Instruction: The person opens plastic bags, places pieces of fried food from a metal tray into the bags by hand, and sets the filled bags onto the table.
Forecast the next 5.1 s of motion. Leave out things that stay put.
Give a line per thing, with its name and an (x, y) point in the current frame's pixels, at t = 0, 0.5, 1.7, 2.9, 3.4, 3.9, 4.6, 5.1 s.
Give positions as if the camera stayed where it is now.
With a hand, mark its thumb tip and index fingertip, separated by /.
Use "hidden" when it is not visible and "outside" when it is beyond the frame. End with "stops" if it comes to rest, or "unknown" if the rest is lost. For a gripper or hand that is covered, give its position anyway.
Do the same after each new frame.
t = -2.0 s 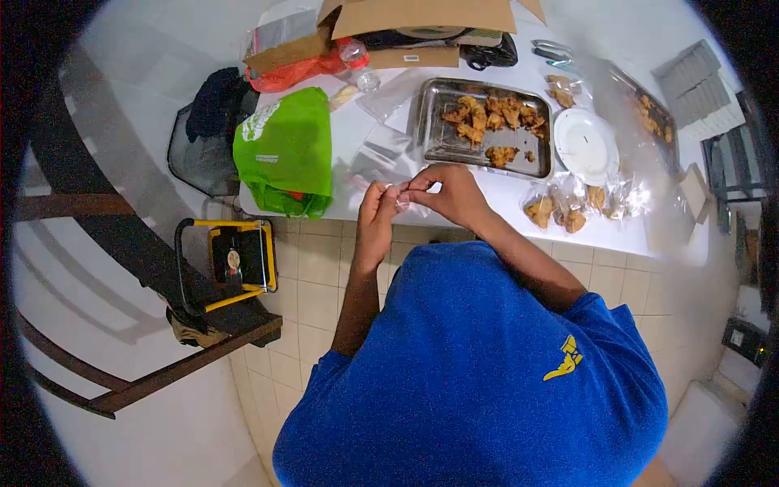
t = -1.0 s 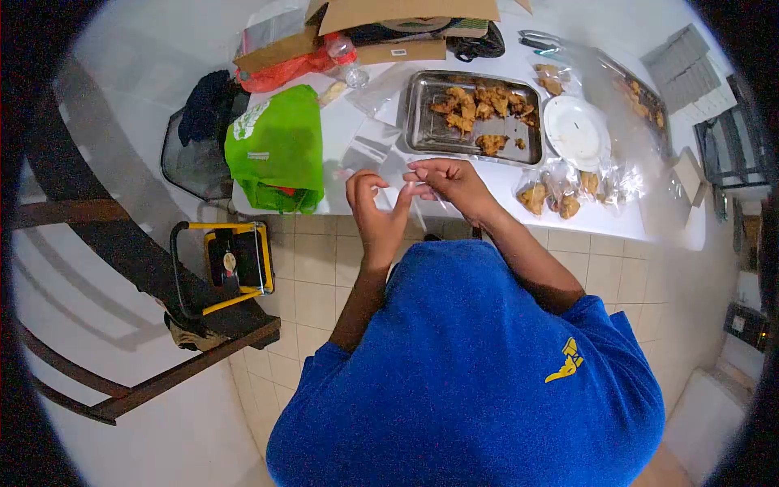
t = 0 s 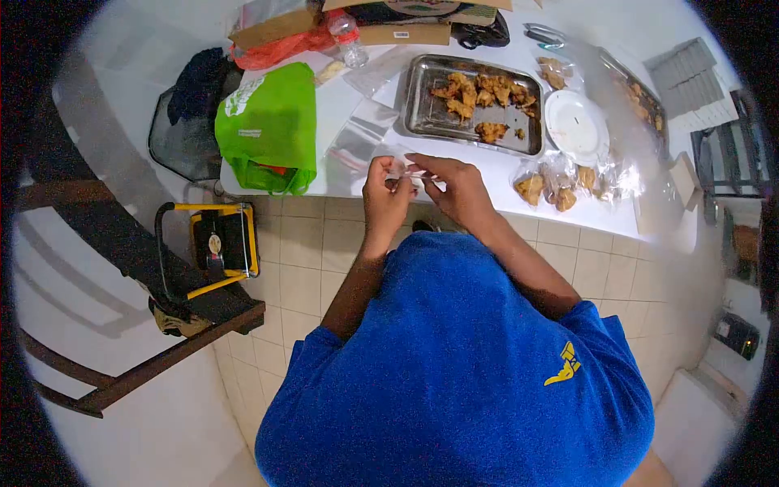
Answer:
clear plastic bag: (409, 178) (414, 165) (518, 122) (542, 90) (418, 193) (442, 172) (448, 162) (444, 159)
piece of fried food: (491, 131) (491, 131) (491, 131) (491, 131) (491, 131) (500, 128) (470, 135) (444, 157)
left hand: (411, 178)/(397, 164) (424, 177)/(396, 133) (491, 151)/(481, 70) (544, 101)/(517, 78) (439, 184)/(397, 170) (448, 176)/(417, 150) (458, 172)/(425, 145) (457, 165)/(423, 145)
right hand: (429, 181)/(413, 155) (442, 180)/(452, 175) (566, 130)/(582, 137) (608, 84)/(620, 87) (506, 122)/(502, 111) (510, 125)/(504, 111) (482, 130)/(463, 108) (457, 136)/(438, 109)

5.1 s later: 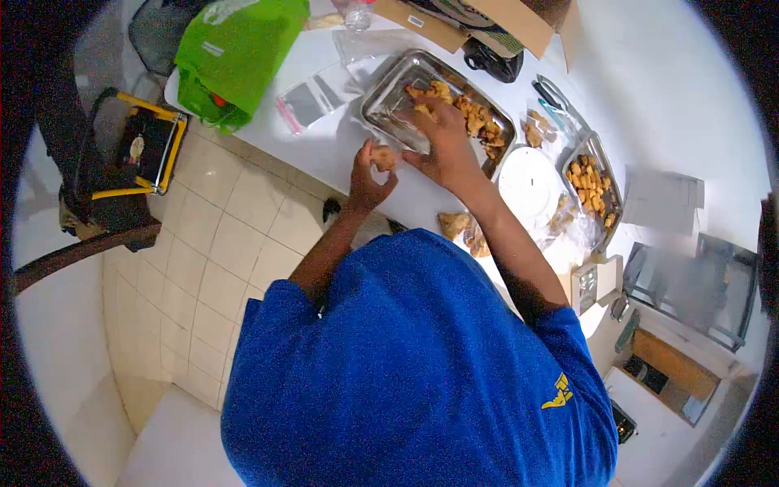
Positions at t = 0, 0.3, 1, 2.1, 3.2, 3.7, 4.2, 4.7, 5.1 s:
clear plastic bag: (382, 161) (381, 170) (393, 161) (405, 157) (409, 192) (425, 189) (428, 183) (430, 182) (481, 141)
piece of fried food: (383, 158) (385, 172) (399, 162) (411, 166) (428, 211) (432, 203) (435, 200) (440, 196) (515, 155)
left hand: (393, 172)/(369, 137) (397, 174)/(378, 144) (403, 168)/(379, 137) (420, 150)/(418, 146) (396, 179)/(406, 173) (425, 165)/(426, 160) (427, 156)/(433, 156) (432, 164)/(431, 157) (342, 105)/(335, 100)
right hand: (406, 148)/(402, 113) (406, 157)/(422, 120) (433, 165)/(462, 136) (429, 172)/(432, 164) (440, 206)/(444, 202) (459, 188)/(472, 165) (462, 181)/(460, 175) (457, 174)/(458, 171) (527, 143)/(524, 135)

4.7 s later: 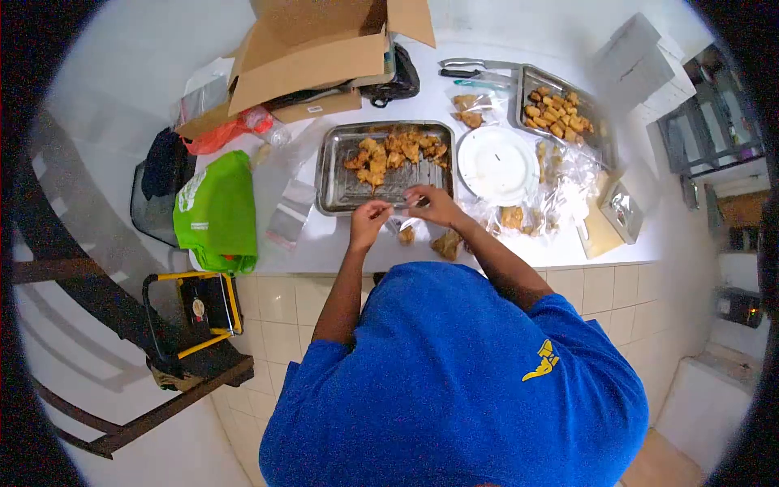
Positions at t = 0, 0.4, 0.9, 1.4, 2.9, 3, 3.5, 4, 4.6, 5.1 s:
clear plastic bag: (403, 224) (410, 167) (511, 111) (553, 161) stops
piece of fried food: (407, 234) (426, 166) hidden hidden hidden hidden hidden hidden hidden hidden
clear plastic bag: hidden hidden hidden (289, 216) (289, 221) (286, 224) (260, 280) (361, 262) (443, 233) (452, 225)
left hand: (390, 212)/(387, 207) (302, 214)/(296, 213) (287, 243)/(280, 248) (279, 238)/(276, 240) (284, 235)/(283, 241) (275, 239)/(275, 244) (250, 277)/(251, 274) (329, 252)/(347, 246) (429, 225)/(424, 225) (435, 221)/(432, 223)
right hand: (410, 207)/(411, 203) (435, 142)/(429, 138) (508, 127)/(517, 112) (523, 191)/(531, 174) (519, 311)/(518, 304) (518, 315)/(516, 309) (497, 268)/(496, 273) (368, 265)/(347, 236) (454, 225)/(449, 234) (459, 223)/(445, 204)

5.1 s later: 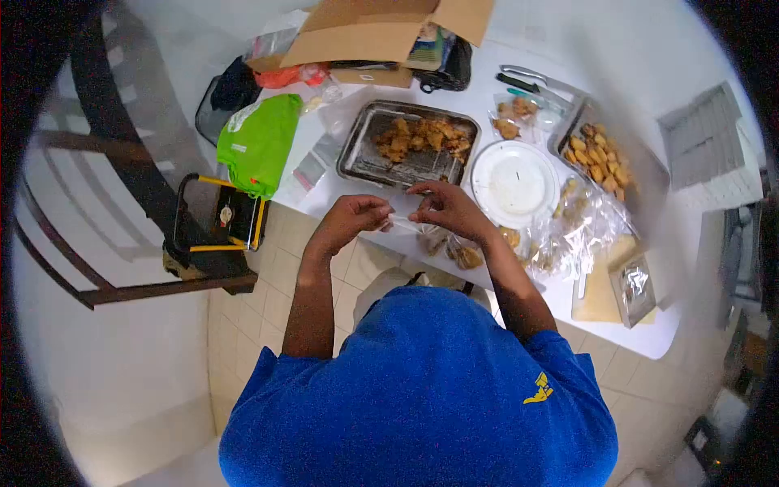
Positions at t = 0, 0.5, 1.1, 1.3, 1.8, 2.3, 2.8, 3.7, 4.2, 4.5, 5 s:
clear plastic bag: (403, 215) (339, 227) (269, 211) (253, 214) (261, 208) (263, 225) (276, 221) (359, 189) (366, 204) (346, 230) (313, 240)
left hand: (385, 206)/(389, 208) (326, 215)/(336, 220) (259, 210)/(265, 209) (249, 207)/(248, 202) (254, 206)/(254, 201) (263, 212)/(265, 208) (279, 214)/(278, 204) (362, 195)/(356, 159) (375, 223)/(346, 188) (351, 235)/(315, 205) (305, 244)/(303, 236)
right hand: (415, 217)/(412, 196) (336, 227)/(349, 218) (279, 205)/(281, 203) (253, 208)/(260, 203) (268, 195)/(270, 194) (264, 213)/(262, 212) (282, 225)/(271, 208) (365, 217)/(363, 206) (383, 215)/(374, 206) (359, 229)/(354, 223) (328, 233)/(327, 221)

